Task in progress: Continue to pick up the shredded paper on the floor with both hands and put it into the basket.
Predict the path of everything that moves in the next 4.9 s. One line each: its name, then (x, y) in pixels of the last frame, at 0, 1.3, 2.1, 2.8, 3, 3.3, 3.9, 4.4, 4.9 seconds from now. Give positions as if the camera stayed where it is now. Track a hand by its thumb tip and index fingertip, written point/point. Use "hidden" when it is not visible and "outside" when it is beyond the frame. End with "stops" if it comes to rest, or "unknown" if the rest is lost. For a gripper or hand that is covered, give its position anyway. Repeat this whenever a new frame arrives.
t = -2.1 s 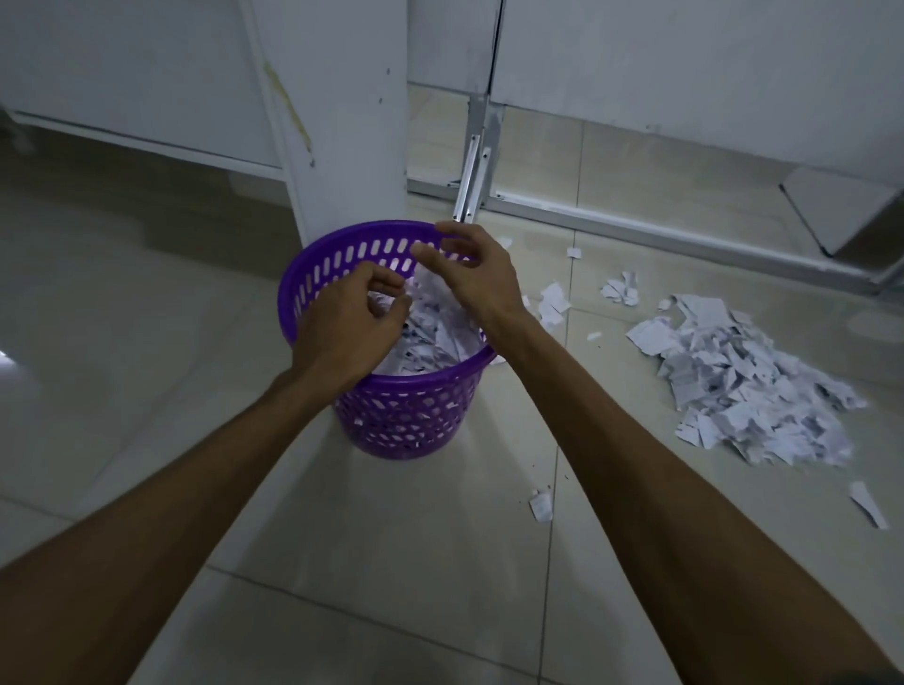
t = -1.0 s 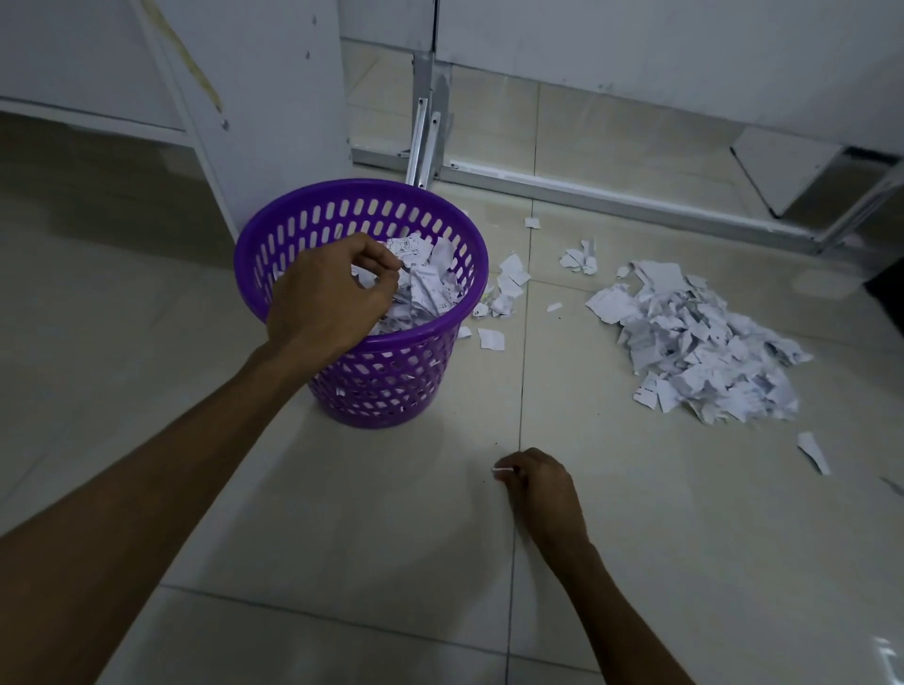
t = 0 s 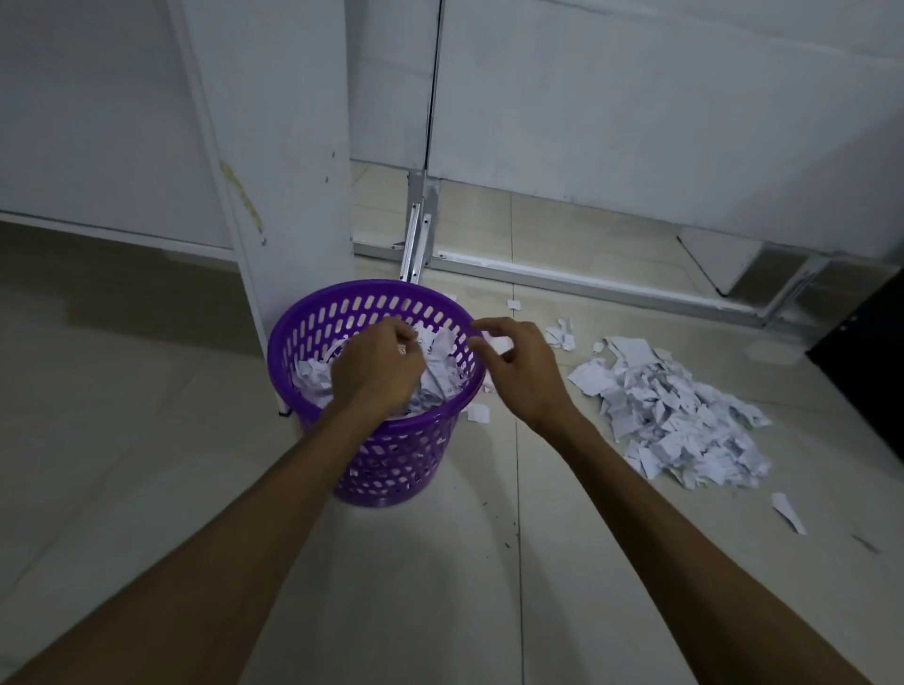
purple plastic basket: (379, 395) (379, 395) (379, 395) (379, 395) (379, 395) (379, 395) (379, 395) (397, 388) (393, 384)
handful of shredded paper: (671, 431) (671, 431) (584, 424) (643, 378) (632, 334) (545, 266) (410, 343) hidden hidden
left hand: (413, 340)/(409, 332) (620, 406)/(595, 395) (558, 416)/(533, 399) (593, 359)/(574, 336) (580, 322)/(561, 297) (464, 266)/(444, 241) (308, 325)/(298, 308) (295, 322)/(284, 304) (292, 319)/(284, 307)
right hand: (469, 337)/(471, 323) (731, 451)/(768, 450) (601, 460)/(612, 439) (651, 382)/(660, 371) (643, 341)/(650, 328) (544, 268)/(552, 251) (379, 341)/(390, 303) (342, 428)/(345, 367) (351, 419)/(353, 359)

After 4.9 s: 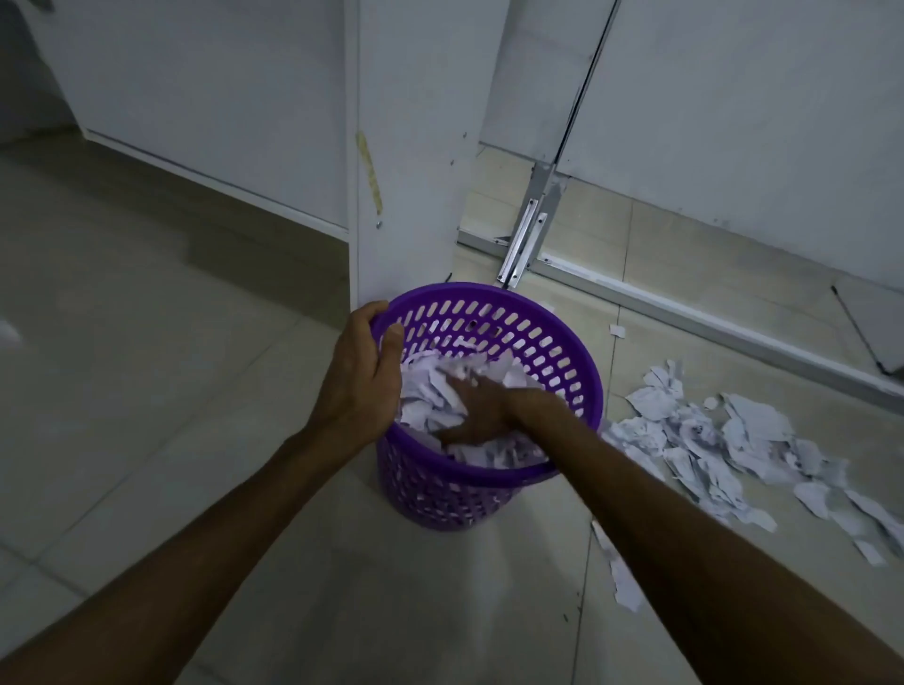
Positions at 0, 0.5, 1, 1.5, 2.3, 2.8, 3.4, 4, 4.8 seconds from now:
handful of shredded paper: hidden (679, 477) (679, 477) (647, 472) (720, 445) (615, 346) (470, 352) (499, 373) (499, 373)
left hand: (393, 325)/(386, 306) (441, 319)/(428, 291) (710, 471)/(719, 428) (632, 497)/(630, 471) (712, 437)/(710, 404) (500, 289)/(502, 271) (398, 323)/(390, 317) (550, 297)/(543, 277) (552, 580)/(531, 530)
right hand: (426, 438)/(440, 367) (519, 358)/(513, 343) (664, 503)/(702, 477) (624, 486)/(669, 474) (712, 464)/(721, 454) (620, 342)/(629, 323) (489, 373)/(488, 352) (637, 367)/(633, 349) (693, 516)/(735, 494)

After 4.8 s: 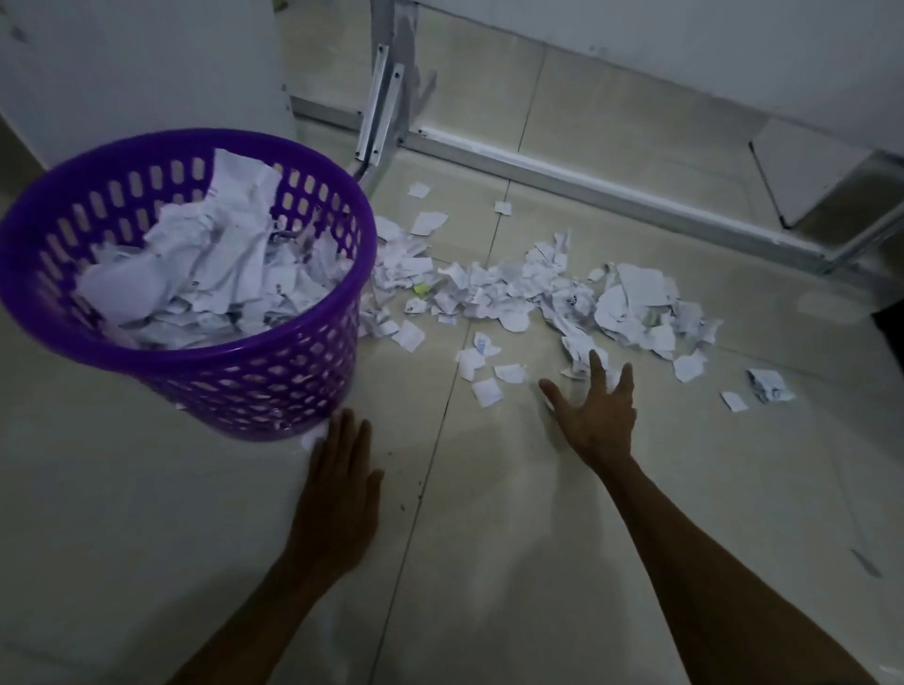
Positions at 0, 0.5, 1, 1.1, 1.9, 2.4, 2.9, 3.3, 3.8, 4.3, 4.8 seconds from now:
handful of shredded paper: (473, 290) (473, 290) (468, 294) (466, 311) (490, 361) (516, 361) (571, 232) (276, 117) (144, 172) (114, 227) (114, 227)
left hand: (379, 466)/(364, 420) (464, 399)/(456, 355) (430, 326)/(391, 295) (440, 334)/(408, 303) (459, 354)/(469, 343) (469, 348)/(471, 333) (519, 186)/(514, 167) (196, 51)/(206, 38) (167, 159)/(161, 124) (136, 106)/(166, 112) (117, 116)/(179, 140)
right hand: (545, 383)/(594, 356) (479, 394)/(490, 358) (458, 293)/(468, 277) (462, 314)/(467, 299) (458, 377)/(488, 332) (497, 361)/(503, 364) (543, 232)/(555, 231) (266, 123)/(299, 122) (178, 127)/(239, 121) (241, 111)/(251, 108) (246, 285)/(254, 255)

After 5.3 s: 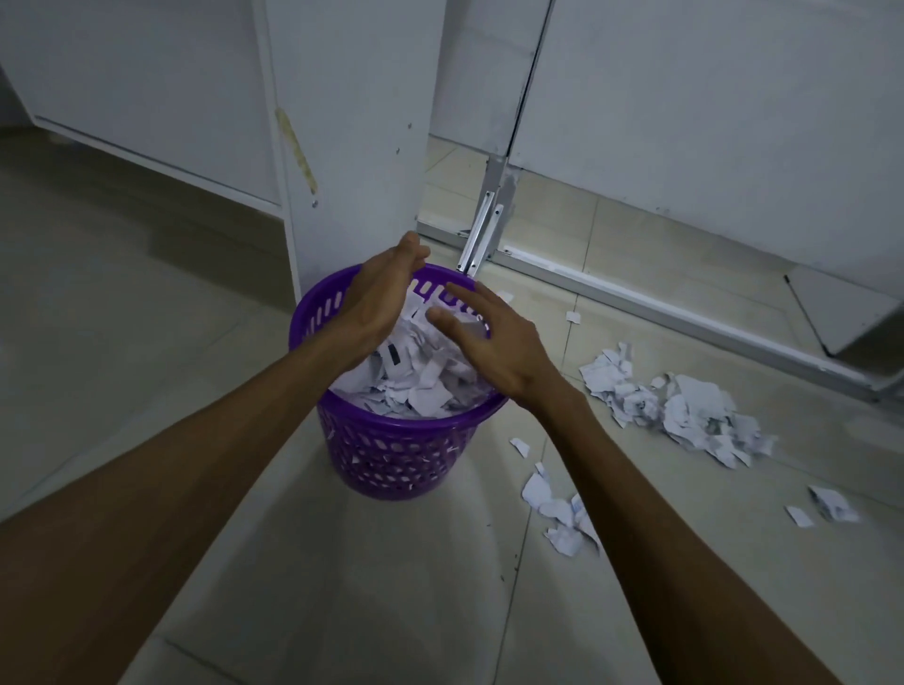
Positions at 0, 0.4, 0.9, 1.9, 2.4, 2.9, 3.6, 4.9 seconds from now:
handful of shredded paper: (557, 511) (557, 511) (578, 520) (545, 515) (532, 522) (646, 467) (451, 283) hidden
left hand: (405, 236)/(426, 249) (544, 249)/(554, 247) (586, 410)/(570, 410) (545, 506)/(555, 468) (526, 469)/(524, 460) (623, 419)/(626, 413) (389, 263)/(403, 260) (629, 442)/(626, 415)
right hand: (435, 308)/(448, 282) (603, 368)/(582, 361) (595, 541)/(632, 476) (538, 521)/(553, 483) (544, 525)/(546, 505) (638, 459)/(645, 467) (440, 290)/(452, 294) (623, 531)/(637, 515)

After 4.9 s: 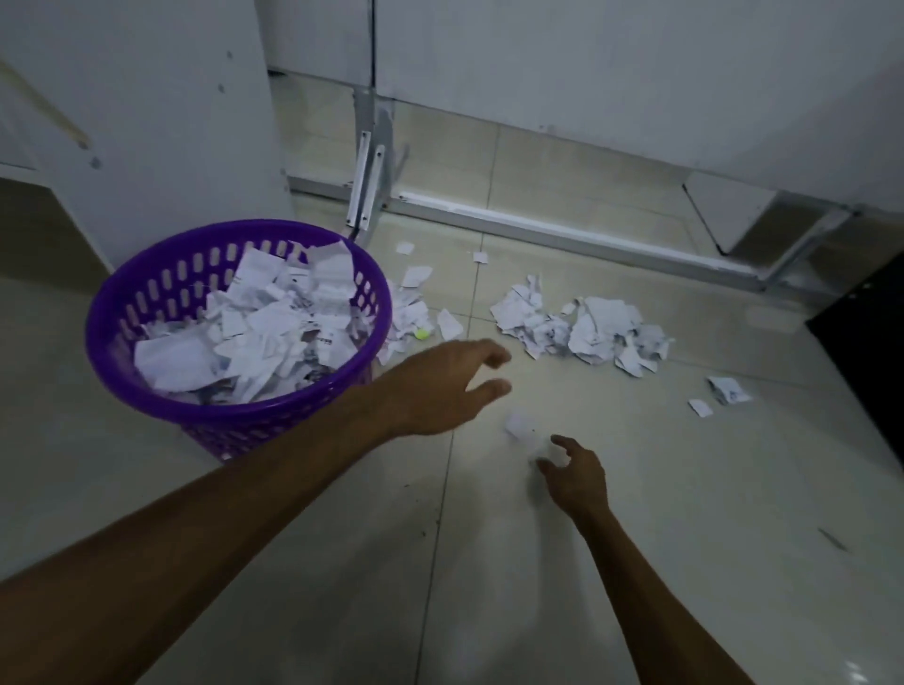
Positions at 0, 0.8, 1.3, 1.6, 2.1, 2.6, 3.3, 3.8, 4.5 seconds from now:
purple plastic basket: (240, 339) (240, 339) (240, 339) (240, 339) (240, 339) (240, 339) (240, 339) (275, 355) (287, 353)
paper scraps with green piece: (410, 318) (410, 318) (409, 330) (434, 368) (517, 363) (401, 243) (282, 298) (450, 245) (450, 245)
left hand: (507, 377)/(507, 349) (421, 384)/(381, 354) (394, 386)/(384, 347) (405, 389)/(401, 358) (487, 352)/(481, 315) (305, 209)/(304, 154) (132, 257)/(169, 239) (100, 250)/(161, 281) (95, 267)/(145, 269)
right hand: (537, 460)/(550, 442) (428, 349)/(459, 310) (390, 349)/(397, 311) (436, 373)/(436, 352) (509, 344)/(511, 352) (374, 197)/(377, 200) (199, 223)/(220, 213) (218, 329)/(217, 286) (208, 334)/(222, 298)

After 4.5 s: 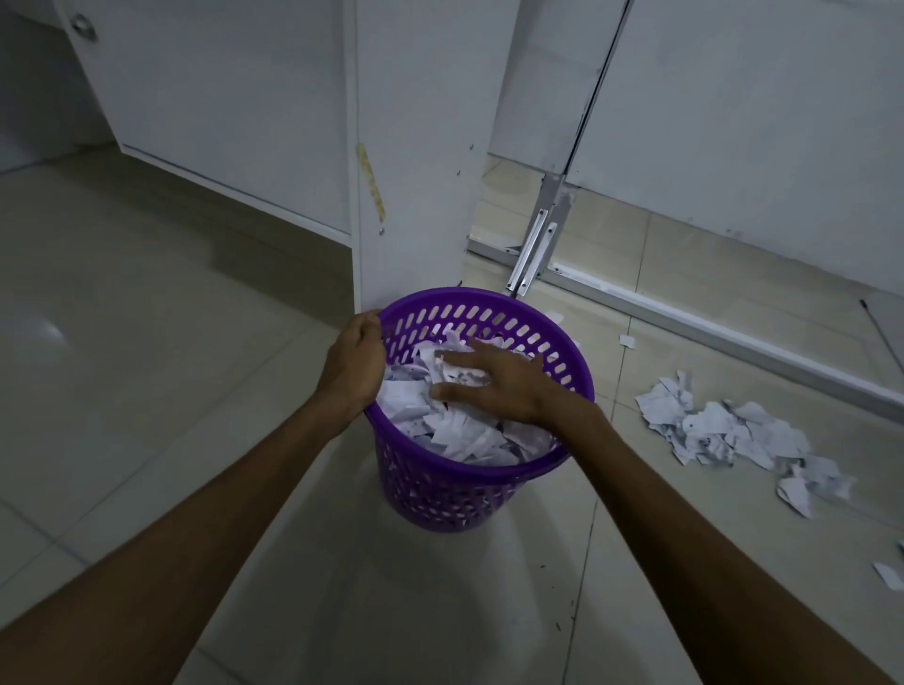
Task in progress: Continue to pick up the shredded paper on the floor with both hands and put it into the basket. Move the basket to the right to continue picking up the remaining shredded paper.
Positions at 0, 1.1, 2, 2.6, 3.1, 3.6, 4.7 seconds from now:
purple plastic basket: (470, 410) (571, 382) (607, 366) (572, 355) stops
bunch of shredded paper: (734, 435) (734, 435) (734, 435) (734, 435) (734, 435) (714, 431) (724, 440)
left hand: (366, 313)/(388, 317) (526, 265)/(538, 296) (582, 270)/(571, 282) (872, 293)/(833, 278) (761, 355)/(714, 362) (715, 398)/(661, 379) (718, 442)/(693, 402)
right hand: (435, 387)/(438, 352) (714, 313)/(710, 305) (724, 316)/(725, 312) (845, 336)/(802, 344) (762, 367)/(756, 365) (702, 364)/(692, 356) (733, 460)/(757, 409)

